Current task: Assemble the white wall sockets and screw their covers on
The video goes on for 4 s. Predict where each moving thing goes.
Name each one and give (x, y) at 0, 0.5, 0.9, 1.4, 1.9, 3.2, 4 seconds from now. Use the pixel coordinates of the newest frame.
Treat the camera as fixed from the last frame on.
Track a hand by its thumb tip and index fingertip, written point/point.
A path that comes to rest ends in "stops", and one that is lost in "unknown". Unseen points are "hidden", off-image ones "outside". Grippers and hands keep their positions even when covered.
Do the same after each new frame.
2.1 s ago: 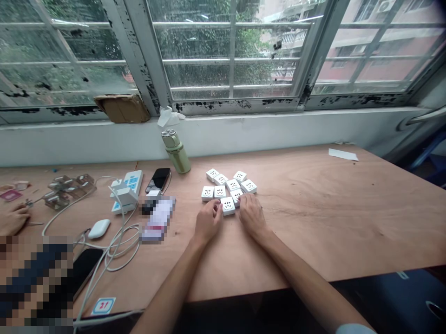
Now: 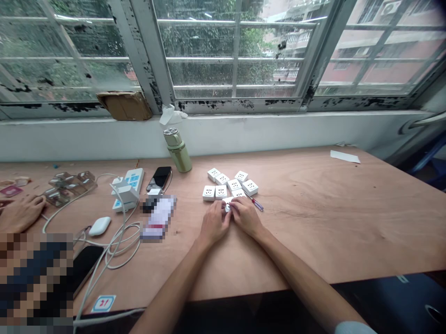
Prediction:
red and blue screwdriver: (256, 202) (256, 202) (256, 201) (255, 200) (255, 198) (246, 188) (245, 190)
right hand: (233, 206)/(226, 206) (234, 208)/(228, 207) (246, 200)/(241, 196) (250, 203)/(248, 205) (252, 197)/(251, 194) (243, 185)/(246, 179) (242, 187)/(243, 180)

